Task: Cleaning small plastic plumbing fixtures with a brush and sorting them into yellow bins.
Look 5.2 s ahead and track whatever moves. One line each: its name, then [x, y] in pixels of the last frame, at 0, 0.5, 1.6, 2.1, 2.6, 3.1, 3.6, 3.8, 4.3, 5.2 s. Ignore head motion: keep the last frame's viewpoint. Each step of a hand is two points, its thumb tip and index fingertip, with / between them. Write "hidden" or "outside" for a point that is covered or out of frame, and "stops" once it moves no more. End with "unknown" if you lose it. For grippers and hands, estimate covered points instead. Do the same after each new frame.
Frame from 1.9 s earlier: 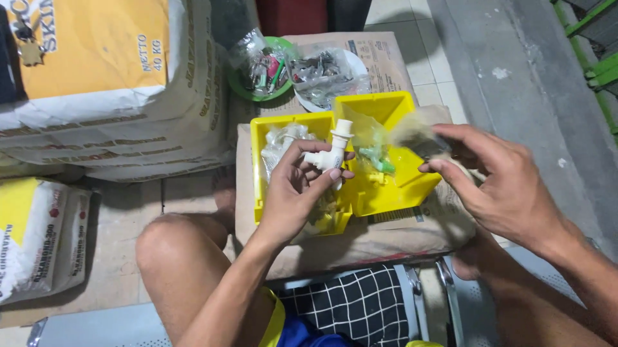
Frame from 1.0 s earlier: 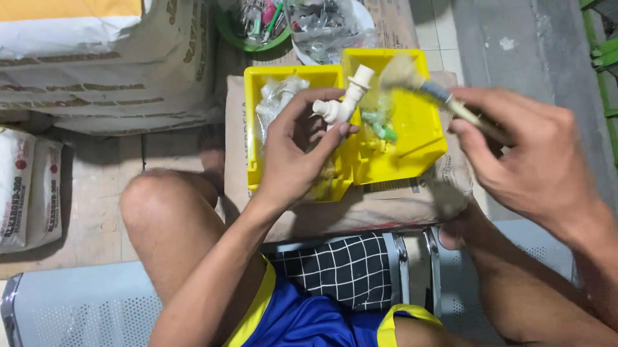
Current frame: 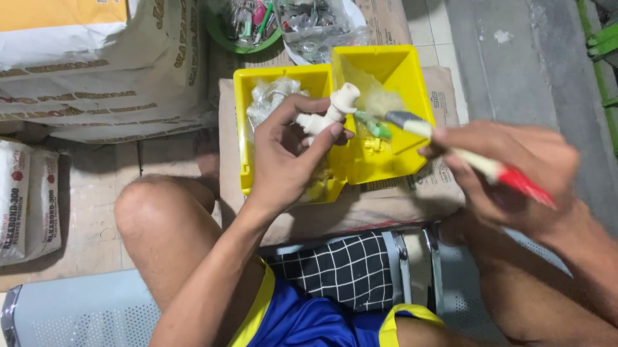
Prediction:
white plastic faucet: [328, 119] [328, 123] [331, 118] [326, 113] [324, 105] [328, 121] [290, 90] [295, 101] [303, 106] [338, 143]
paintbrush with cream and red handle: [454, 148] [445, 170] [465, 169] [435, 146] [407, 181] [425, 169] [381, 178] [380, 186] [381, 194] [451, 164]
left hand: [337, 135]/[329, 112] [338, 135]/[333, 119] [334, 135]/[331, 119] [332, 128]/[329, 110] [317, 115]/[334, 104] [338, 132]/[348, 107] [291, 117]/[296, 118] [297, 119]/[307, 104] [305, 124]/[314, 104] [336, 130]/[352, 125]
right hand: [446, 161]/[441, 141] [454, 190]/[440, 164] [454, 196]/[448, 181] [432, 182]/[425, 157] [408, 191]/[404, 173] [419, 179]/[413, 169] [379, 171]/[375, 178] [378, 179]/[380, 187] [377, 192]/[381, 203] [446, 172]/[442, 154]

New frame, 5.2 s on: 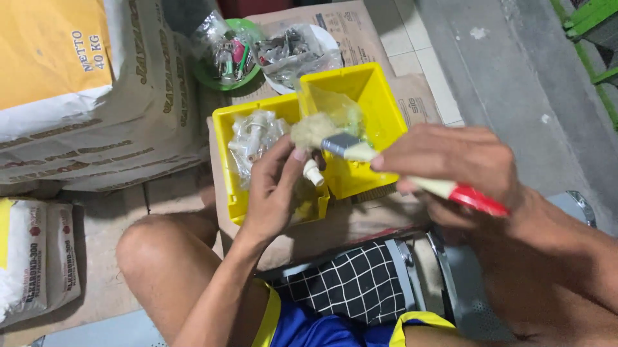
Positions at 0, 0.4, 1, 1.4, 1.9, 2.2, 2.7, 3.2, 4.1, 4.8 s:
white plastic faucet: [307, 162] [301, 144] [298, 152] [295, 149] [312, 141] [316, 141] [317, 152] [315, 146] [292, 156] [302, 161]
paintbrush with cream and red handle: [401, 171] [397, 157] [397, 152] [411, 177] [392, 159] [395, 160] [405, 165] [411, 136] [386, 188] [400, 194]
left hand: [302, 151]/[319, 144] [295, 145]/[312, 132] [326, 175]/[314, 130] [320, 170]/[307, 137] [318, 162]/[320, 129] [317, 163]/[319, 128] [319, 171]/[322, 134] [309, 170]/[319, 131] [309, 166]/[317, 126] [313, 182]/[324, 146]
right hand: [400, 177]/[390, 163] [395, 175]/[382, 160] [396, 179]/[388, 162] [410, 208]/[396, 181] [394, 182]/[382, 160] [398, 181]/[385, 161] [404, 176]/[395, 161] [409, 155]/[396, 142] [385, 198]/[374, 185] [406, 208]/[389, 193]

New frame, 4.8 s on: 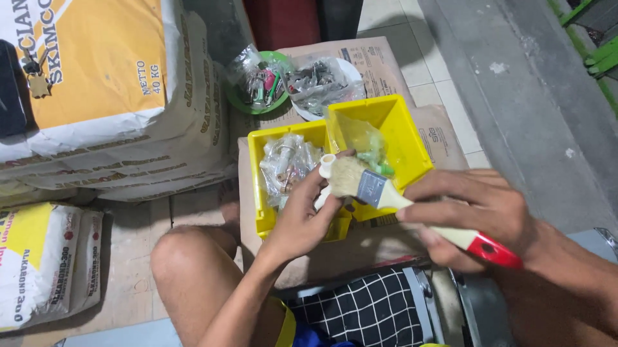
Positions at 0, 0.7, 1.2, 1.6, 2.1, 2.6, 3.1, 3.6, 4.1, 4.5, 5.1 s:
paintbrush with cream and red handle: [420, 214] [407, 213] [414, 217] [416, 214] [414, 215] [411, 221] [415, 218] [417, 216] [416, 214] [411, 217] [407, 221]
left hand: [336, 199]/[347, 166] [340, 193]/[331, 159] [340, 197]/[341, 167] [343, 199]/[338, 151] [345, 198]/[340, 161] [333, 191]/[336, 163] [336, 203]/[342, 167] [335, 196]/[321, 160] [327, 185]/[329, 159] [340, 198]/[343, 155] [335, 203]/[349, 158]
right hand: [426, 227]/[410, 212] [408, 221]/[383, 203] [411, 223]/[387, 205] [415, 223]/[377, 197] [415, 224]/[374, 199] [415, 233]/[371, 212] [416, 236]/[376, 217] [416, 235]/[378, 214] [416, 232]/[379, 210] [414, 228]/[374, 212] [407, 235]/[369, 219]

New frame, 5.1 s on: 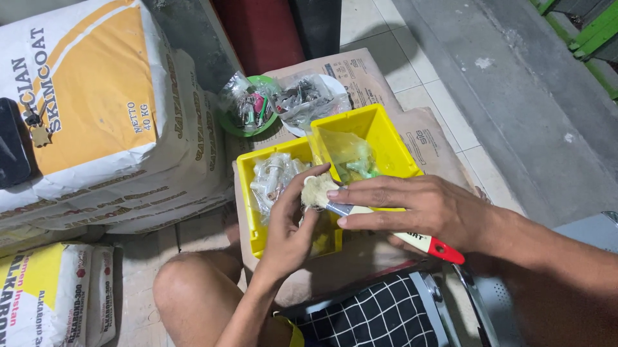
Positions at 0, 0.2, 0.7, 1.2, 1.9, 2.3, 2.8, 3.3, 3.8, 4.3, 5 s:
white plastic faucet: [311, 195] [309, 193] [307, 187] [306, 185] [307, 179] [305, 181] [308, 181] [301, 182] [303, 183] [308, 183] [301, 195]
left hand: [316, 214]/[324, 170] [315, 210]/[321, 168] [313, 202]/[306, 168] [302, 189]/[301, 159] [309, 197]/[301, 158] [308, 196]/[301, 158] [305, 197]/[295, 168] [309, 208]/[306, 167] [313, 205]/[313, 162] [336, 215]/[321, 159] [317, 217]/[326, 170]
right hand: [385, 237]/[345, 226] [386, 234]/[348, 222] [382, 228]/[347, 220] [381, 229]/[345, 217] [380, 229]/[342, 220] [381, 226]/[345, 214] [386, 228]/[346, 216] [376, 230]/[339, 222] [379, 233]/[345, 222] [382, 237]/[341, 218] [384, 231]/[346, 224]

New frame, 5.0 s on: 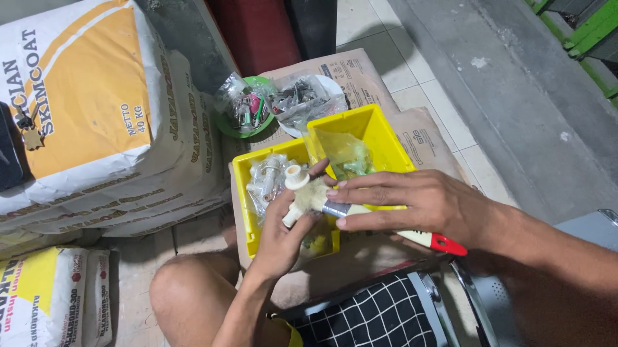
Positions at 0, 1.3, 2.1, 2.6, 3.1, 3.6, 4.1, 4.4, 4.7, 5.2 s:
white plastic faucet: [297, 196] [317, 187] [309, 176] [301, 181] [300, 177] [310, 174] [322, 179] [325, 181] [329, 182] [330, 187]
paintbrush with cream and red handle: [380, 222] [390, 199] [393, 223] [393, 193] [400, 219] [392, 199] [391, 211] [397, 197] [403, 213] [406, 189]
left hand: [314, 217]/[322, 171] [326, 206]/[316, 165] [309, 197]/[300, 169] [308, 199]/[294, 173] [310, 197]/[295, 168] [315, 198]/[299, 169] [319, 201]/[313, 171] [328, 200]/[321, 177] [326, 201]/[319, 175] [327, 203]/[326, 180]
right hand: [381, 230]/[343, 225] [383, 212]/[358, 191] [381, 225]/[356, 211] [387, 208]/[364, 192] [389, 216]/[367, 207] [384, 207]/[361, 193] [385, 215]/[369, 203] [386, 205]/[372, 191] [388, 214]/[371, 199] [395, 200]/[378, 182]

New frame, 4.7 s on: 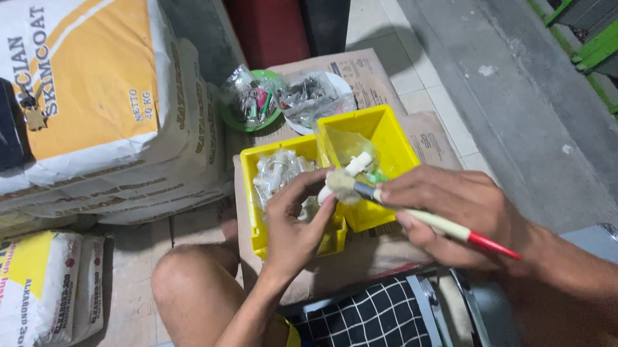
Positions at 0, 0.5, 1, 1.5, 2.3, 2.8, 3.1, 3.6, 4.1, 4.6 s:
white plastic faucet: [343, 179] [344, 185] [322, 173] [336, 182] [378, 242] [354, 221] [314, 184] [333, 182] [338, 182] [345, 200]
paintbrush with cream and red handle: [420, 215] [423, 191] [436, 209] [419, 203] [429, 169] [421, 167] [409, 192] [439, 200] [437, 217] [439, 203]
left hand: [338, 198]/[333, 172] [340, 201]/[341, 177] [324, 189]/[312, 167] [339, 200]/[334, 180] [355, 251]/[359, 226] [341, 234]/[342, 207] [317, 208]/[306, 177] [332, 202]/[317, 177] [335, 201]/[328, 179] [343, 217]/[338, 173]
right hand: [404, 216]/[388, 199] [411, 201]/[394, 183] [415, 211]/[402, 196] [402, 211]/[390, 196] [435, 155]/[415, 176] [430, 156]/[401, 160] [415, 175]/[386, 180] [410, 207]/[391, 193] [410, 218]/[389, 210] [412, 215]/[388, 205]

